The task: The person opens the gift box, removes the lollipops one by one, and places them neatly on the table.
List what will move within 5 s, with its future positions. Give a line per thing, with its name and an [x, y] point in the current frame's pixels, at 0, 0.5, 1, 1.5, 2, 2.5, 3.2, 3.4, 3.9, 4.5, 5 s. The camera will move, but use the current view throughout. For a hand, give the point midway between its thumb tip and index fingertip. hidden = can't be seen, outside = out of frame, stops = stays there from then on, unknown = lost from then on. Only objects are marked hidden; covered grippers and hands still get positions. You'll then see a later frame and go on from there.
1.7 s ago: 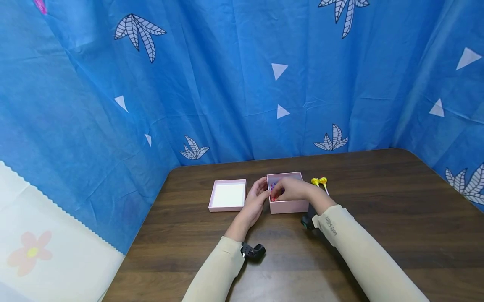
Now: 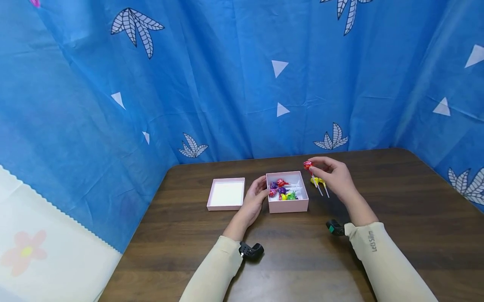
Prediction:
red lollipop: [309, 166] [321, 166] [331, 173] [333, 179] stops
right hand: [310, 165] [326, 163] [334, 168] [336, 174] [335, 177] [335, 178] [337, 175] [337, 172] [331, 158] [312, 160] [296, 173]

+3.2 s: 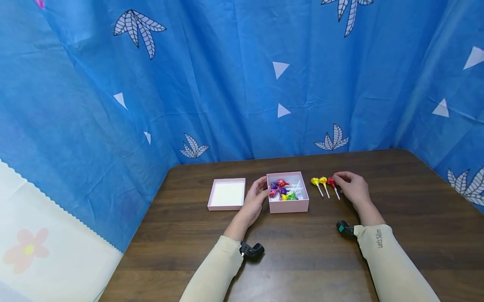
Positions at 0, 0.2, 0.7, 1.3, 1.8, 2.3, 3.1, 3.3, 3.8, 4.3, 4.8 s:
right hand: [337, 176] [338, 172] [331, 159] [313, 160] [297, 173] [289, 182] [281, 195] [281, 198] [282, 200] [280, 199] [279, 196]

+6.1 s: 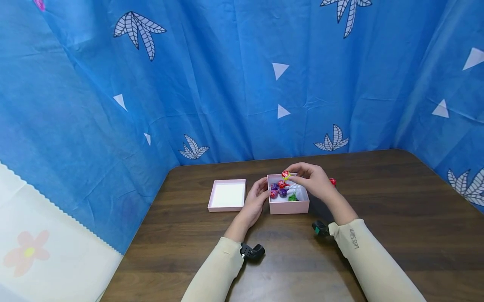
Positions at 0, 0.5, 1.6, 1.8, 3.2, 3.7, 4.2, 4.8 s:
yellow lollipop: [287, 175] [303, 164] [339, 163] [340, 166] [340, 183] stops
right hand: [288, 175] [304, 161] [342, 157] [344, 161] [344, 178] [344, 178] [343, 178] [345, 173]

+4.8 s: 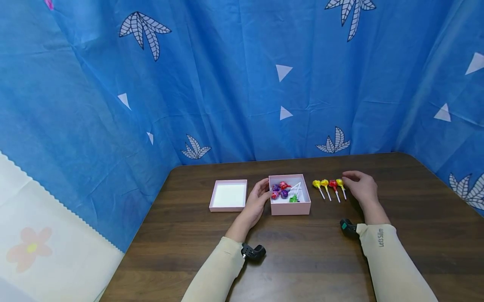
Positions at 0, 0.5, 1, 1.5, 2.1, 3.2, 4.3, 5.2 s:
green lollipop: [294, 200] [294, 200] [294, 200] [294, 200] [294, 200] [292, 198] [291, 197] [292, 181]
right hand: [346, 175] [341, 159] [329, 154] [310, 167] [298, 182] [290, 201] [289, 203] [290, 181]

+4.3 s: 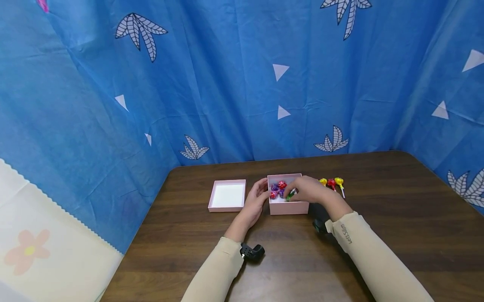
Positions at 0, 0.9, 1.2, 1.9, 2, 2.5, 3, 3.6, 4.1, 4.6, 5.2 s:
green lollipop: [290, 196] [290, 180] [295, 176] [316, 169] [320, 168] [334, 168] [345, 174] [348, 182] stops
right hand: [287, 203] [288, 181] [295, 176] [318, 166] [322, 164] [338, 163] [351, 167] [352, 176] stops

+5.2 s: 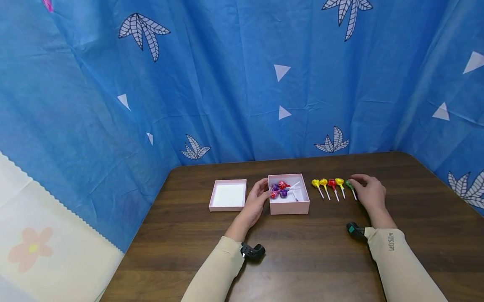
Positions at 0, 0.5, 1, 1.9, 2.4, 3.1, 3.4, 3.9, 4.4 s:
right hand: [355, 178] [355, 171] [345, 163] [302, 182] [295, 192] [297, 203] [296, 203] [294, 194] [295, 186]

